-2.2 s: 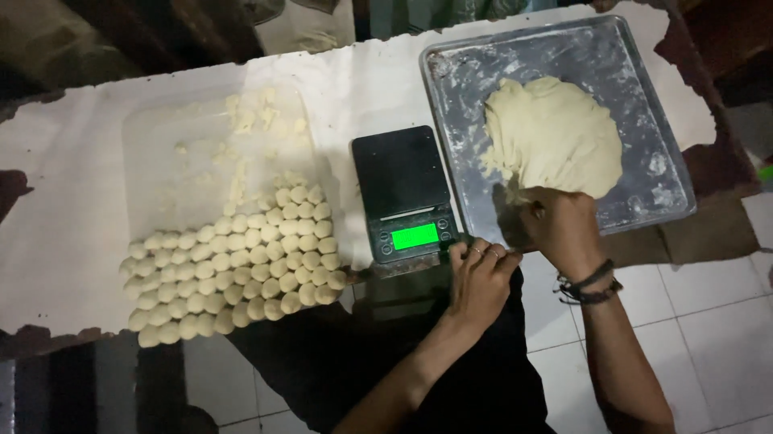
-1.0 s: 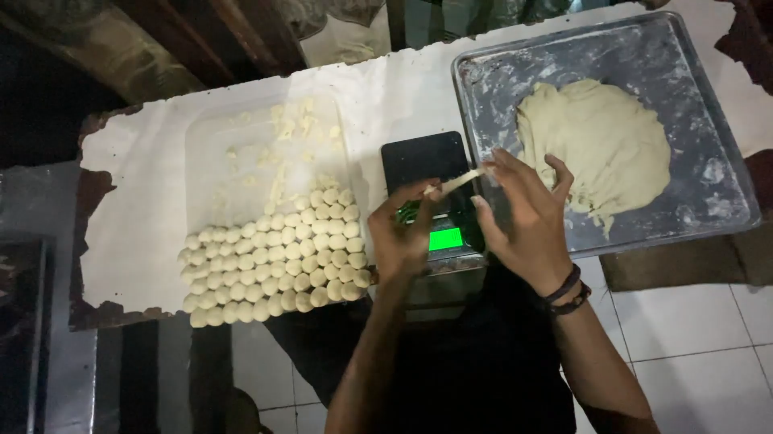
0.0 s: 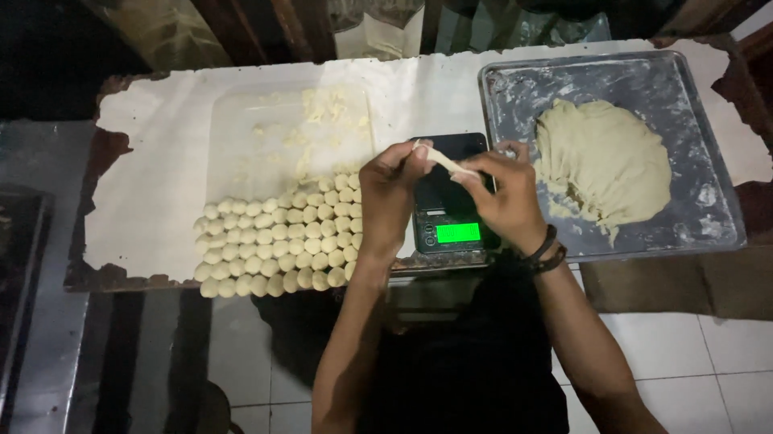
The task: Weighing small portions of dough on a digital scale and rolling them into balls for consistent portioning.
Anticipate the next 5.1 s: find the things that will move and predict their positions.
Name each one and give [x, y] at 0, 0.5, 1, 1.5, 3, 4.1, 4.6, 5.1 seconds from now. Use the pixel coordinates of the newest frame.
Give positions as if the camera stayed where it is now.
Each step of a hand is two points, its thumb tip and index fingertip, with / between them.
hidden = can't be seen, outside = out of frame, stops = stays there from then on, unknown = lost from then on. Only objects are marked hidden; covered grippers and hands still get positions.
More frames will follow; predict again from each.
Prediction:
small dough portion: [444, 162] [464, 160] [473, 167] [469, 168] [469, 168] [479, 175] [467, 167] [465, 168]
left hand: [428, 149]/[433, 146] [457, 162]/[460, 160] [476, 167]/[467, 172] [458, 167]/[456, 148] [473, 179]/[468, 146] [482, 172]/[484, 162] [467, 159]/[468, 154] [471, 142]/[469, 141]
right hand: [453, 174]/[459, 173] [492, 154]/[492, 143] [582, 194]/[600, 173] [587, 199]/[590, 196] [587, 195]/[595, 193] [489, 185]/[498, 162] [517, 170]/[522, 157] [586, 199]/[596, 186]

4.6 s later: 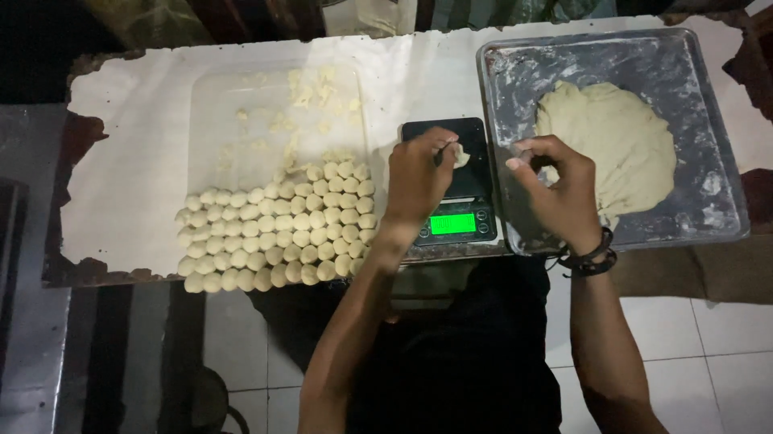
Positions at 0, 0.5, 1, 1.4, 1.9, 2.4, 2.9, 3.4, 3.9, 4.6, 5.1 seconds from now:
left hand: [458, 148]/[459, 143] [461, 130]/[460, 129] [470, 135]/[463, 138] [493, 171]/[487, 158] [435, 162]/[449, 149] [456, 150]/[457, 131] [475, 146]/[467, 122] [499, 174]/[499, 158] [447, 175]/[449, 158] [457, 161]/[461, 153] [470, 137]/[460, 132]
right hand: [510, 160]/[516, 147] [582, 188]/[593, 174] [592, 186]/[594, 181] [503, 186]/[499, 165] [493, 170]/[508, 154] [591, 180]/[598, 182] [595, 177]/[596, 185] [497, 180]/[498, 179] [455, 176]/[449, 171] [574, 173]/[572, 158] [584, 196]/[598, 187]

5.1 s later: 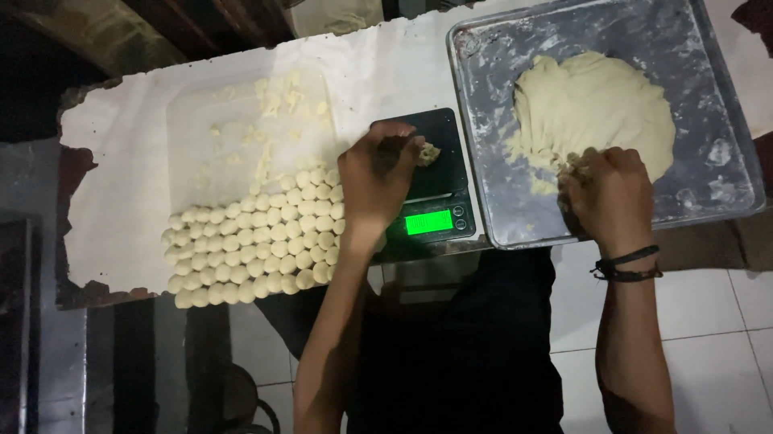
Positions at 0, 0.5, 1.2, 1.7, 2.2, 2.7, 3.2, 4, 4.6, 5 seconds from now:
small dough portion: [428, 153] [428, 153] [428, 153] [424, 154] [423, 147] [377, 203] [373, 221] [366, 254] [387, 164] [387, 164]
left hand: [420, 139]/[412, 134] [377, 162]/[374, 159] [364, 184]/[363, 174] [382, 181]/[382, 173] [370, 181]/[366, 171] [334, 172]/[370, 143] [287, 200]/[327, 158] [256, 219]/[284, 168] [279, 227]/[280, 221] [269, 245]/[280, 255]
right hand: [569, 182]/[584, 170] [566, 169]/[571, 165] [447, 146]/[450, 156] [425, 159]/[423, 147] [421, 158]/[418, 149] [367, 250]/[354, 204] [308, 353]/[278, 246] [370, 256]/[334, 233] [640, 143]/[624, 137] [677, 220]/[621, 183]

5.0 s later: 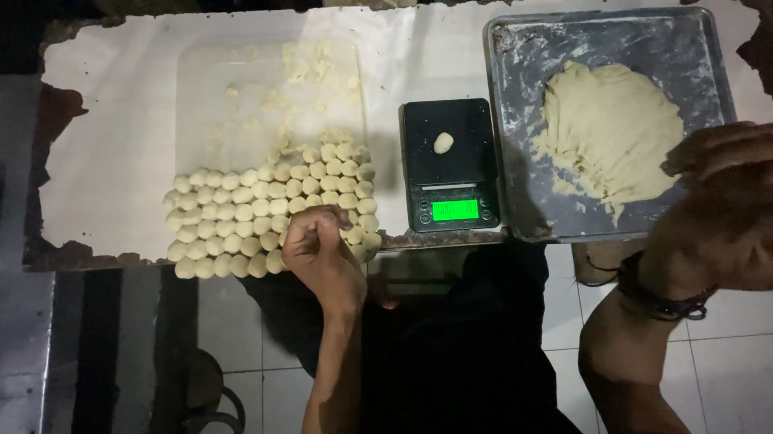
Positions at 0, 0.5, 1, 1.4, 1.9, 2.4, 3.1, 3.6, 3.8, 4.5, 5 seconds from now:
small dough portion: [443, 142] [443, 142] [386, 131] [276, 161] hidden hidden [296, 157] stops
small dough portion: hidden hidden hidden hidden hidden hidden hidden hidden hidden [553, 177] [513, 161]
left hand: [327, 211]/[336, 224] [303, 225]/[322, 229] [226, 263]/[247, 274] [222, 268]/[247, 277] [320, 162]/[298, 140] [571, 250]/[571, 231] [566, 242]/[566, 243] [560, 241]/[557, 240] [560, 240]/[557, 238] [558, 226]/[539, 200] [502, 173]/[508, 169]
right hand: outside/[693, 180] [490, 123]/[495, 116] [390, 144]/[385, 129] [286, 160]/[279, 153] [494, 114]/[495, 93] [604, 180]/[618, 150] [577, 189]/[575, 189] [590, 191]/[590, 144] [589, 175]/[589, 171] [574, 201]/[565, 170] [511, 196]/[518, 150]

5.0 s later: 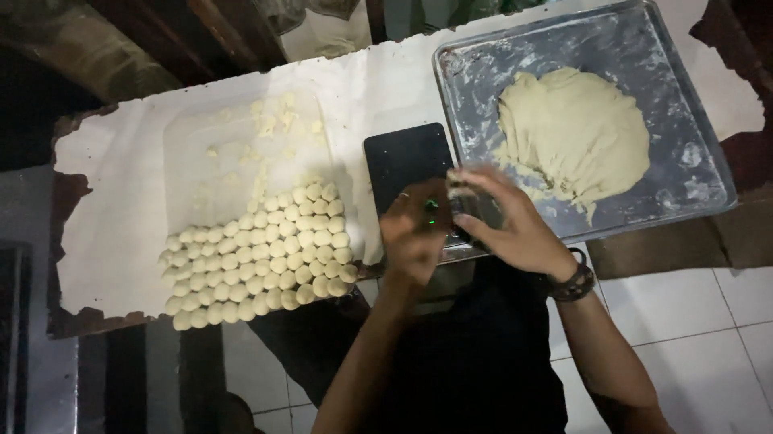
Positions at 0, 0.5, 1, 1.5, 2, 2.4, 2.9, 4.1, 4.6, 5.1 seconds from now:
small dough portion: [454, 182] [408, 167] [409, 171] [409, 170] [408, 169] [409, 177] stops
left hand: [448, 194]/[451, 190] [409, 169]/[408, 159] [415, 168]/[420, 168] [421, 169]/[422, 174] [410, 174]/[396, 169] [384, 180]/[380, 181] [417, 179]/[413, 166] [408, 170]/[408, 166] [400, 172]/[397, 169] [435, 193]/[434, 182]
right hand: [457, 215]/[455, 171] [460, 160]/[469, 130] [534, 152]/[541, 144] [562, 163]/[563, 162] [553, 165]/[559, 175] [524, 159]/[521, 145] [413, 170]/[416, 159] [528, 158]/[539, 134] [559, 191]/[555, 163] [552, 171]/[556, 170]

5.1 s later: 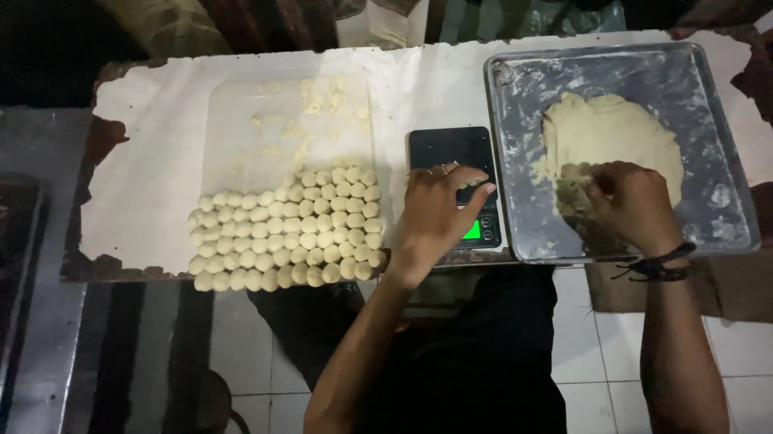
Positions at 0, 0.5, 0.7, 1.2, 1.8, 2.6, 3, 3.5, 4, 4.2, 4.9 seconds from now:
left hand: [491, 187]/[485, 178] [538, 185]/[531, 175] [512, 180]/[521, 171] [462, 165]/[465, 161] [447, 154]/[449, 155] [493, 185]/[484, 162] [462, 167]/[461, 148] [454, 157]/[457, 145] [448, 163]/[440, 157] [451, 166]/[449, 161] [473, 179]/[468, 166]
right hand: [591, 188]/[595, 188] [528, 192]/[529, 187] [523, 192]/[541, 166] [591, 183]/[600, 163] [632, 204]/[613, 171] [523, 175]/[506, 160] [580, 178]/[582, 160] [606, 211]/[615, 210] [620, 222]/[615, 208] [614, 183]/[613, 185] [477, 185]/[476, 178]

